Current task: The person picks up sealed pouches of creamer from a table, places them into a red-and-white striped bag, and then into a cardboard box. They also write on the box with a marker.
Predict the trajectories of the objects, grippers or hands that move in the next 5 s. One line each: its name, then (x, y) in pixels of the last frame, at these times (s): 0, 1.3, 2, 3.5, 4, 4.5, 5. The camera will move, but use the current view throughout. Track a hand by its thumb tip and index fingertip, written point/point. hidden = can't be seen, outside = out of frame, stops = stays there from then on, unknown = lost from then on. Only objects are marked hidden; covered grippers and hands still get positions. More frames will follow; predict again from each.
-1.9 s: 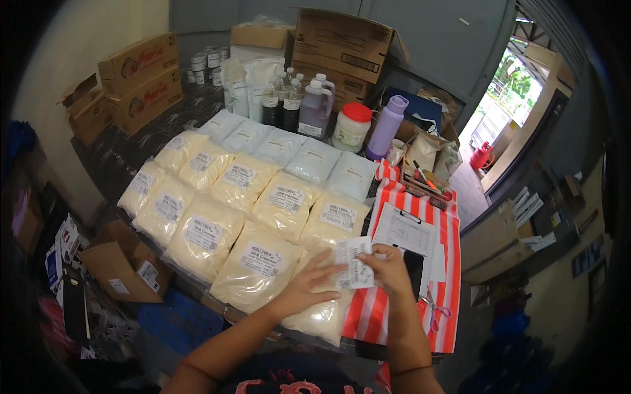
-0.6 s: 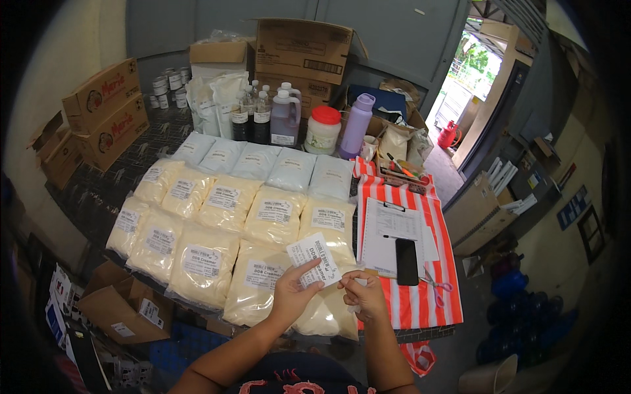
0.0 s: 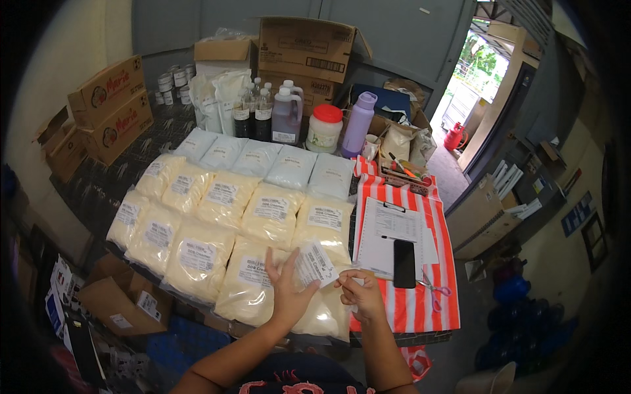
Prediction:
white printed creamer label: (315, 264) (335, 283) (304, 277) (323, 288) (324, 290) hidden hidden
white label backing strip: hidden (364, 284) (399, 288) (352, 297) (348, 302) (391, 359) hidden
left hand: (308, 277)/(304, 255) (314, 280)/(312, 276) (273, 275)/(274, 276) (309, 282)/(300, 273) (312, 285)/(304, 274) (347, 313)/(351, 287) (349, 313)/(347, 286)
right hand: (341, 276)/(338, 278) (350, 286)/(351, 285) (398, 276)/(401, 267) (340, 293)/(345, 297) (337, 296)/(345, 299) (397, 349)/(402, 343) outside

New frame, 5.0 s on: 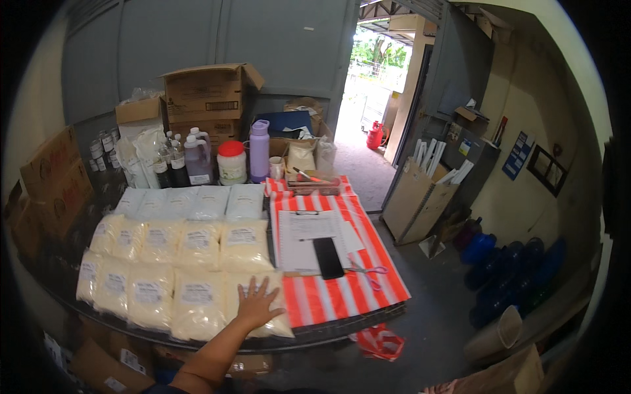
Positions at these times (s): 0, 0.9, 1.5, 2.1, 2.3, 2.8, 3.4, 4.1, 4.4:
left hand: (286, 311)/(277, 289) (507, 359)/(518, 341) (479, 300)/(475, 295) (445, 380)/(431, 382) outside outside outside outside (111, 363)/(95, 345)
right hand: (458, 383)/(448, 385) (498, 355)/(498, 348) (529, 307)/(528, 308) (509, 278)/(510, 274) (496, 281)/(496, 275) (440, 360)/(435, 358) (301, 355)/(301, 351) (274, 321)/(283, 320) (283, 317)/(290, 316)

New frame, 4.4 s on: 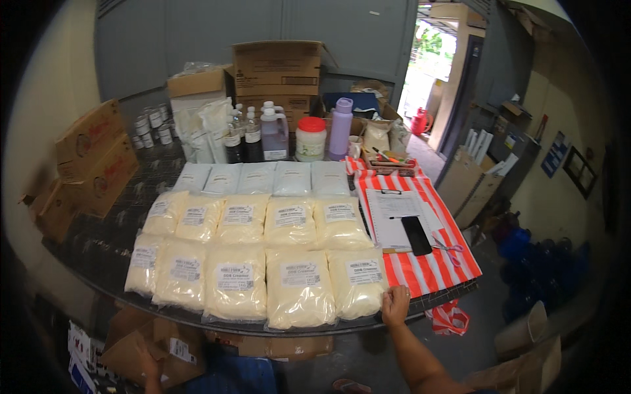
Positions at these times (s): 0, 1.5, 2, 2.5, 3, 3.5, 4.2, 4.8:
open empty cardboard box: (153, 350) (152, 350) (158, 356) (151, 352) (158, 349) (156, 348) (206, 383) (202, 378)
left hand: (163, 359)/(144, 340) (174, 388)/(171, 387) outside (148, 360)/(122, 351) (136, 345)/(127, 332) (141, 378)/(140, 379) outside outside
right hand: (384, 294)/(389, 293) (396, 285)/(398, 284) (390, 283)/(393, 282) (400, 280)/(403, 276) (412, 282)/(413, 278) (408, 283)/(410, 278) (399, 280)/(402, 278) (394, 281)/(397, 279)

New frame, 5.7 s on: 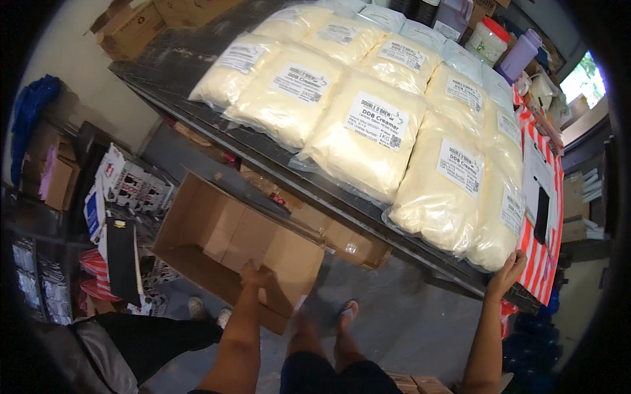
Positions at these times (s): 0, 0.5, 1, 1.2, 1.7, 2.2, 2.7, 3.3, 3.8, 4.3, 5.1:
black marker: hidden hidden hidden hidden hidden hidden hidden (532, 103) (553, 118) (585, 146) (386, 385)
left hand: (268, 274)/(251, 261) (271, 303)/(268, 295) (310, 305)/(306, 294) (310, 310)/(293, 293) (296, 315)/(289, 299) (362, 329)/(354, 321) (398, 314)/(386, 307) (385, 320)/(367, 315) (360, 377)/(345, 376) (356, 371)/(342, 368) outside
right hand: (515, 254)/(514, 252) (514, 255)/(513, 253) (507, 246)/(508, 246) (507, 249)/(508, 247) (544, 289)/(546, 289) (564, 211)/(564, 211) (560, 147)/(559, 147) (533, 117)/(530, 117) (544, 112)/(543, 107) (592, 163)/(590, 147) (381, 385)/(393, 381)

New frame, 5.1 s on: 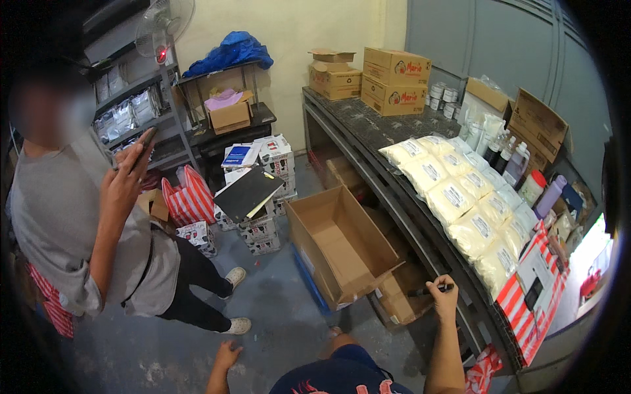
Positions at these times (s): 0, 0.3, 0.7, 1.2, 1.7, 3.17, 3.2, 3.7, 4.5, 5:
open empty cardboard box: (341, 244) (341, 244) (341, 244) (348, 241) (341, 244) (340, 217) (340, 217) (340, 217) (341, 228) (339, 233)
black marker: (431, 290) (392, 262) (364, 241) (351, 235) (357, 227) (337, 220) (337, 221) (408, 234) (374, 218) (360, 201)
left hand: (242, 350)/(235, 343) (276, 271)/(273, 261) (289, 228)/(290, 221) (324, 204)/(329, 201) (315, 198)/(328, 194) (330, 218)/(333, 218) (330, 219)/(331, 220) (313, 214)/(315, 219) (357, 190)/(356, 188) (361, 192)/(359, 191)
right hand: (430, 284)/(436, 286) (392, 256)/(395, 257) (358, 242)/(360, 239) (346, 235)/(349, 233) (356, 226)/(360, 226) (343, 216)/(339, 218) (343, 216)/(339, 218) (416, 232)/(409, 233) (376, 216)/(373, 215) (358, 200)/(361, 197)

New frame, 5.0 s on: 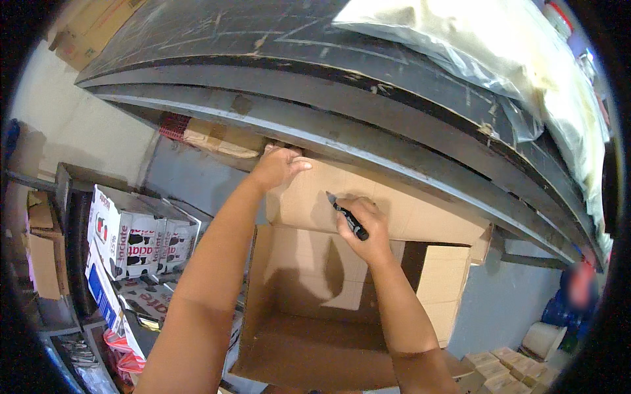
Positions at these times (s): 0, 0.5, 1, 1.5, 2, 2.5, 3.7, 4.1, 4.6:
black marker: (348, 217) (328, 238) (346, 222) (354, 235) (373, 232) (404, 224) (425, 229) (427, 232) (429, 239)
left hand: (310, 166)/(296, 159) (307, 172)/(297, 166) (308, 173)/(294, 169) stops
right hand: (341, 217)/(341, 203) (319, 230)/(319, 220) (336, 218)/(336, 208) (350, 227)/(348, 216) (366, 225)/(365, 214) (397, 221)/(397, 213) (420, 225)/(421, 218) (423, 227)/(426, 222) (424, 231)/(425, 228)

